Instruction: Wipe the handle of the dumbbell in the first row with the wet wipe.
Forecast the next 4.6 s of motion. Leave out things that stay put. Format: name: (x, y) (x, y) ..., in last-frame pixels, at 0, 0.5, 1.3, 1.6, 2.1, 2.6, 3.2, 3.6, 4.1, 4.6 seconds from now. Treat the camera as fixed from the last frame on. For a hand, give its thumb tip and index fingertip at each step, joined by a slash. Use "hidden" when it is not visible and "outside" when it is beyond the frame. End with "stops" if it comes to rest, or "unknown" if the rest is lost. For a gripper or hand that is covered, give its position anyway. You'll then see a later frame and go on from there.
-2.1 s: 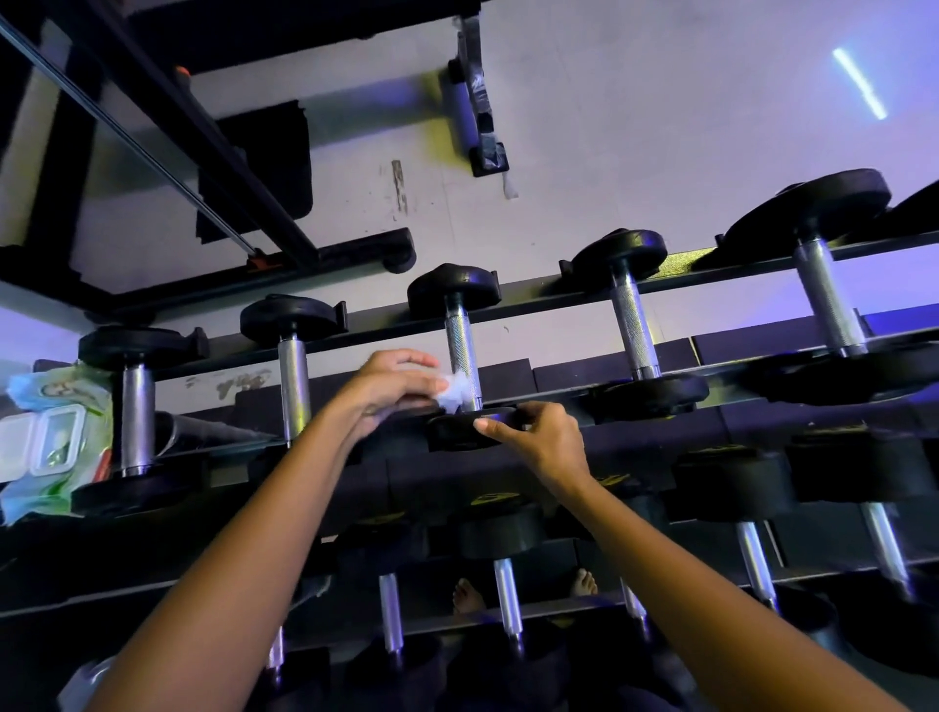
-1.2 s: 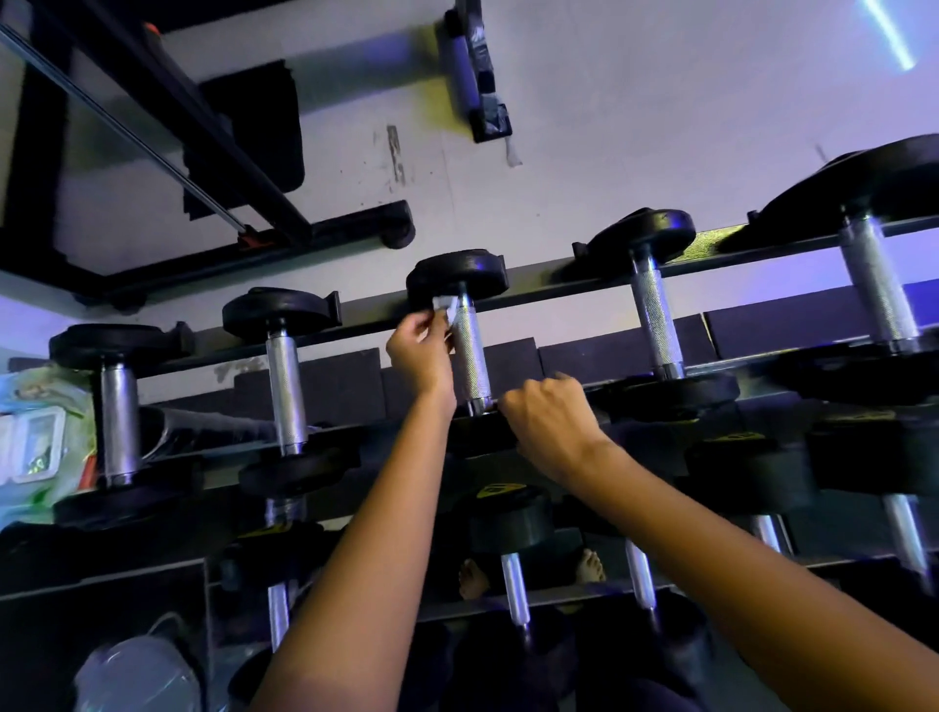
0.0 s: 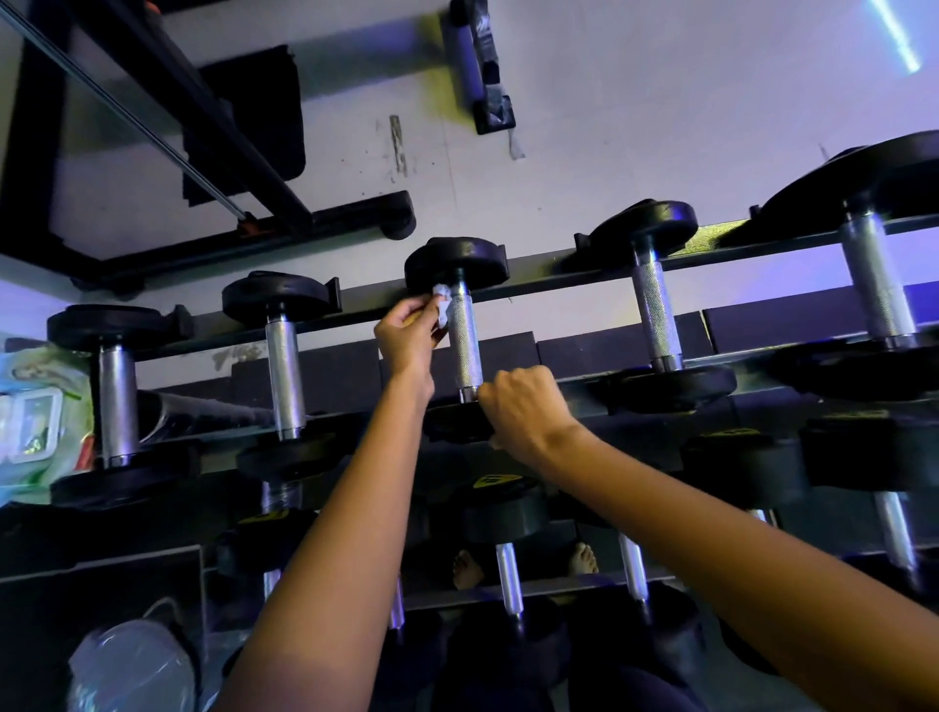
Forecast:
white wet wipe: (442, 301) (447, 315) (464, 292) (470, 337) (477, 303) (482, 347) (443, 312) (440, 304) (478, 309) (488, 379)
left hand: (443, 302)/(443, 299) (466, 326)/(461, 310) (451, 309)/(457, 301) (465, 349)/(470, 341) (478, 310)/(480, 302) (484, 357)/(482, 349) (447, 325)/(445, 311) (445, 316)/(443, 300) (480, 332)/(478, 320) (490, 374)/(491, 364)
right hand: (487, 412)/(482, 383) (480, 416)/(515, 382) (500, 462)/(489, 391) (508, 416)/(503, 385) (476, 397)/(508, 384) (478, 394)/(502, 404) (483, 395)/(504, 404) (484, 396)/(509, 408) (481, 393)/(509, 391) (480, 398)/(503, 399)

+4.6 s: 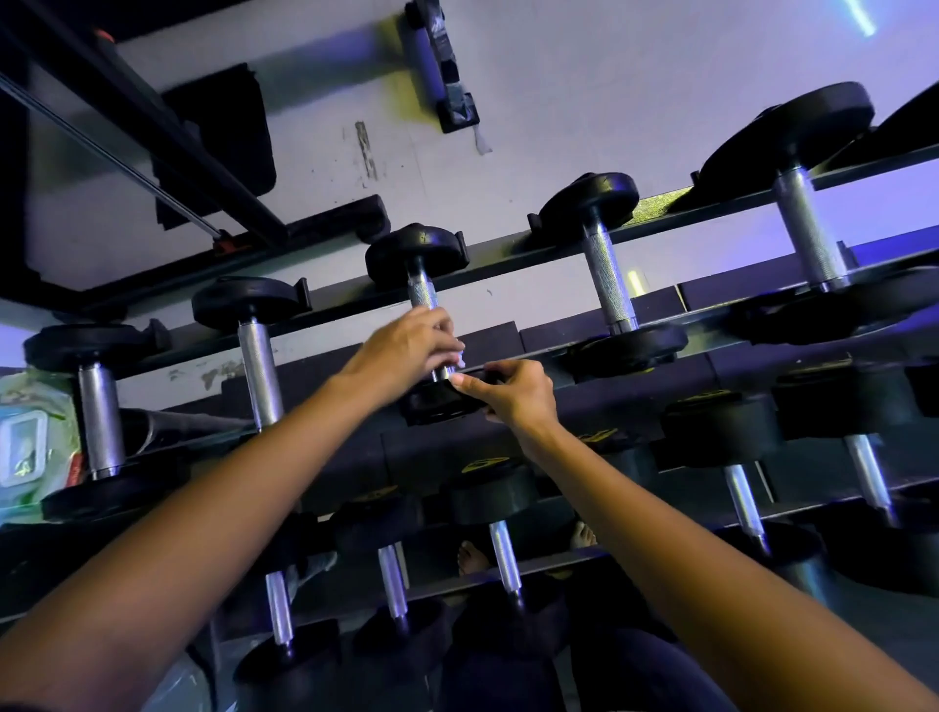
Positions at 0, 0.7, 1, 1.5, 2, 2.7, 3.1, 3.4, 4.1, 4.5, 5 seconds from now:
white wet wipe: (456, 360) (422, 357) (416, 323) (464, 360) (630, 300) (635, 311) (638, 316) (622, 318) (594, 323) (596, 322) (611, 227)
left hand: (457, 354)/(458, 345) (425, 350)/(417, 342) (421, 330)/(411, 323) (469, 346)/(455, 337) (621, 290)/(624, 277) (631, 317)/(641, 318) (624, 323)/(630, 317) (632, 321)/(608, 322) (603, 327)/(608, 326) (602, 329)/(607, 324) (619, 232)/(608, 232)
right hand: (447, 376)/(471, 377) (448, 373)/(478, 371) (455, 372)/(478, 370) (487, 376)/(503, 396) (678, 315)/(673, 315) (640, 331)/(660, 347) (642, 331)/(661, 349) (641, 333)/(652, 347) (647, 331)/(701, 353) (648, 329)/(666, 353) (660, 384)/(646, 329)

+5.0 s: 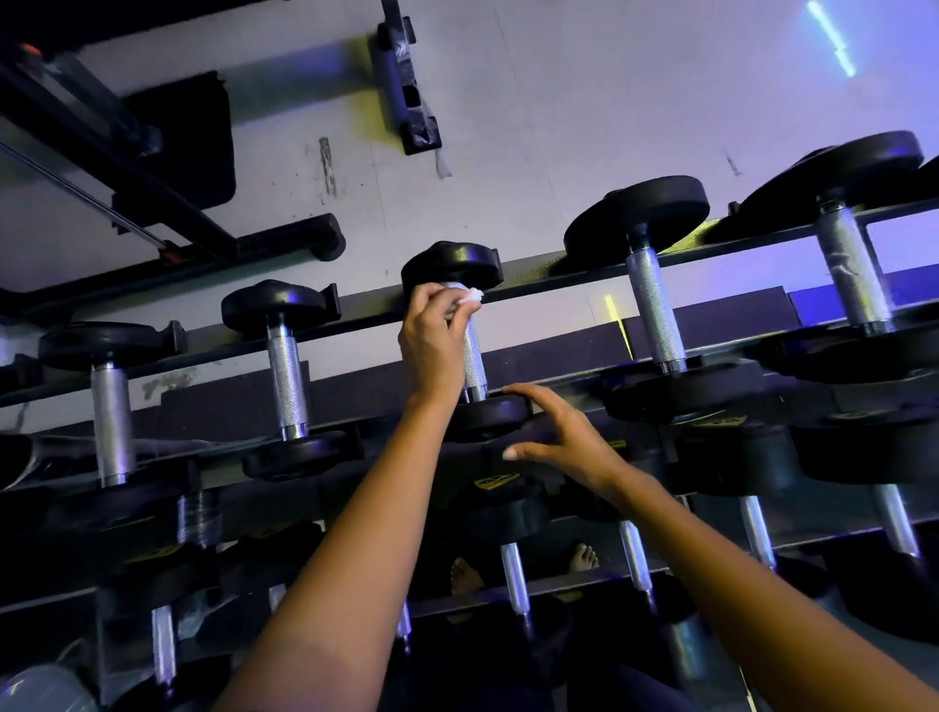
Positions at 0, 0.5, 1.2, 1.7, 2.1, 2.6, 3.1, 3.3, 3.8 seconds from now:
white wet wipe: (465, 294) (451, 294) (472, 342) (476, 380) (457, 363) (441, 306) (452, 337) (481, 332) (481, 336)
left hand: (472, 300)/(464, 298) (451, 298)/(446, 300) (475, 349)/(478, 341) (475, 377)/(476, 368) (454, 364)/(449, 346) (444, 317)/(438, 305) (455, 330)/(453, 324) (483, 347)/(481, 341) (485, 335)/(477, 333)
right hand: (502, 454)/(501, 396) (495, 437)/(490, 386) (492, 415)/(496, 387) (484, 407)/(506, 383) (474, 410)/(505, 386) (483, 411)/(509, 384) (484, 410)/(523, 375) (478, 409)/(534, 367) (472, 409)/(534, 367)

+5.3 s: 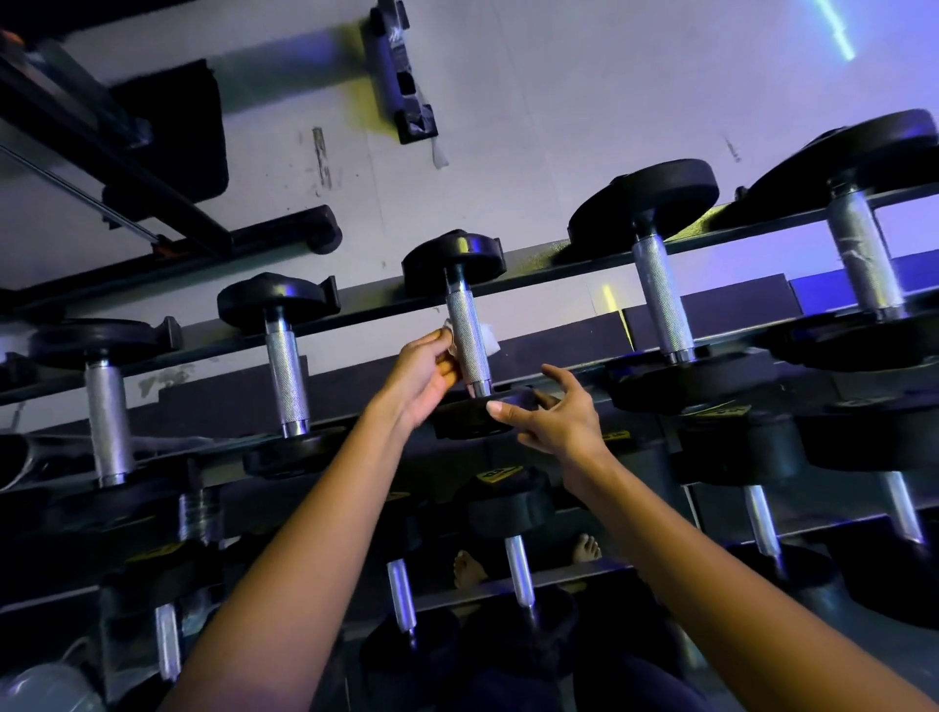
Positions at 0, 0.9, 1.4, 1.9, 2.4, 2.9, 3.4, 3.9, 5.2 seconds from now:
white wet wipe: (483, 339) (513, 366) (671, 335) (689, 334) (689, 340) (688, 346) (649, 351) (631, 274) (642, 248)
left hand: (451, 333)/(467, 325) (515, 348)/(518, 345) (674, 319)/(676, 311) (708, 323)/(698, 319) (711, 336)/(711, 332) (700, 346)/(671, 360) (656, 358)/(661, 353) (630, 264)/(617, 256) (640, 246)/(639, 245)
right hand: (490, 406)/(539, 363) (557, 385)/(557, 404) (740, 344)/(742, 368) (731, 356)/(740, 346) (728, 361)/(733, 353) (733, 360)/(737, 356) (735, 360)/(741, 339) (745, 413)/(727, 339) (752, 408)/(707, 358)

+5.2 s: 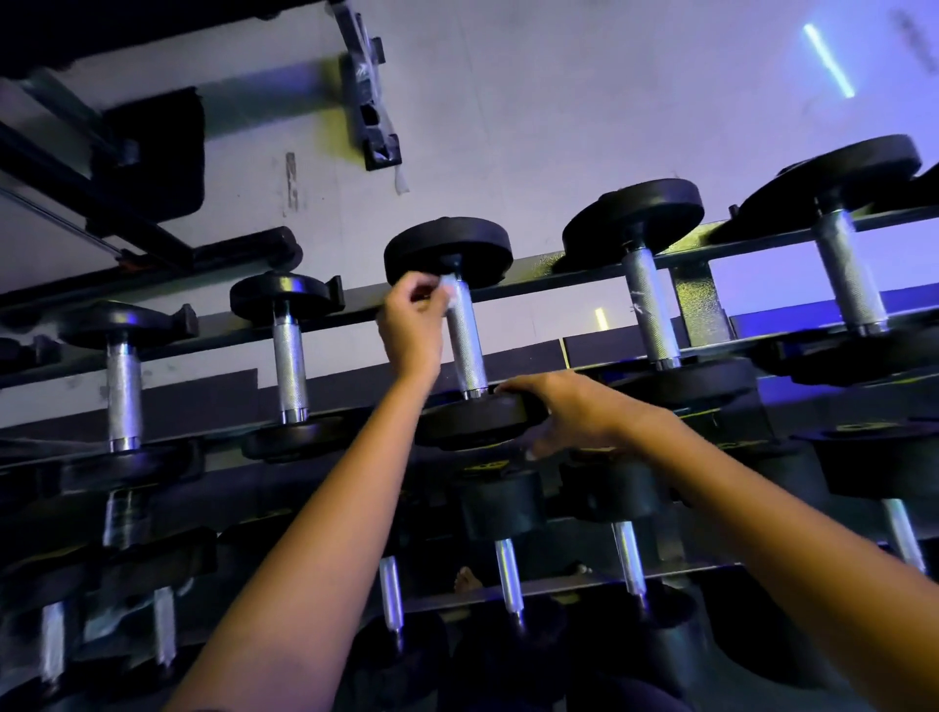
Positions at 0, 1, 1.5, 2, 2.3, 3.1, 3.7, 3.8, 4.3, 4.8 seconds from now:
white wet wipe: (446, 291) (454, 347) (451, 372) (454, 349) (481, 371) (478, 348) (455, 369) (454, 374) (440, 303) (458, 364)
left hand: (444, 289)/(442, 288) (464, 358)/(460, 348) (449, 379)/(444, 370) (464, 342)/(458, 332) (492, 378)/(485, 365) (491, 340)/(485, 338) (463, 363)/(458, 357) (462, 365)/(455, 359) (443, 311)/(444, 304) (467, 359)/(457, 362)
right hand: (521, 447)/(498, 397) (484, 416)/(520, 380) (484, 419)/(519, 381) (487, 417)/(519, 380) (486, 417)/(522, 381) (482, 416)/(522, 381) (480, 421)/(517, 384) (479, 421)/(515, 386) (488, 422)/(513, 382) (479, 419)/(520, 383)

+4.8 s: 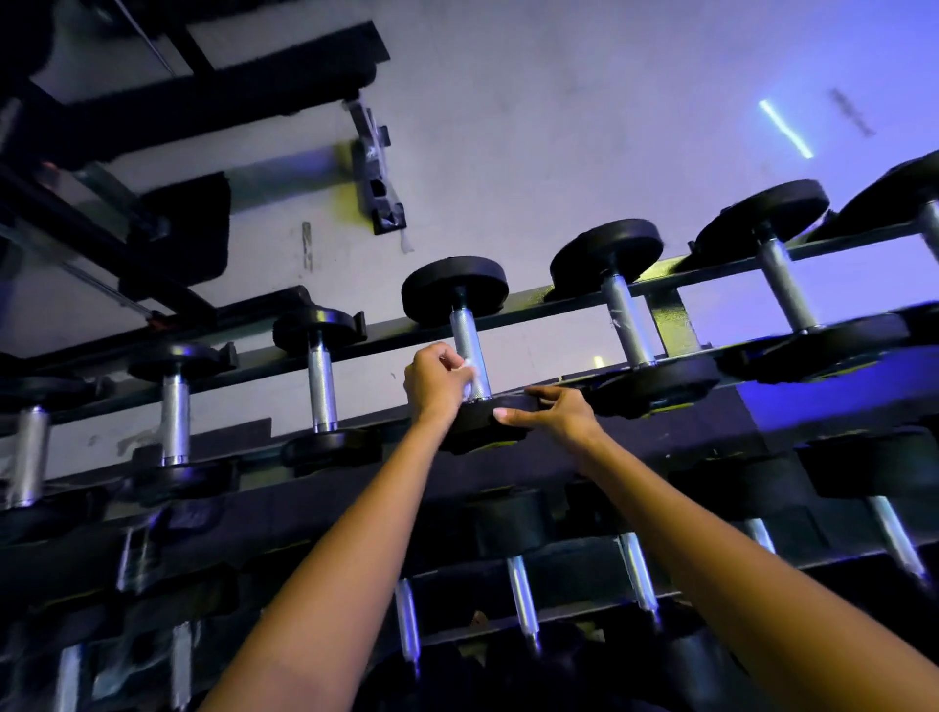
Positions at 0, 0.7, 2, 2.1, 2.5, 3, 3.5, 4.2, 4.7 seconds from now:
white wet wipe: (467, 374) (589, 361) (661, 362) (656, 358) (637, 361) (620, 366) (629, 273) (604, 291) (622, 274)
left hand: (474, 371)/(466, 371) (596, 342)/(586, 343) (648, 358)/(652, 365) (639, 365)/(652, 367) (646, 359)/(630, 363) (620, 373)/(630, 368) (634, 271)/(627, 269) (592, 296)/(609, 294) (638, 279)/(622, 262)
right hand: (487, 413)/(521, 391) (652, 356)/(652, 361) (671, 371)/(683, 376) (669, 371)/(680, 376) (671, 371)/(680, 375) (674, 367)/(681, 374) (684, 363)/(687, 363) (675, 372)/(695, 362) (674, 369)/(690, 365)

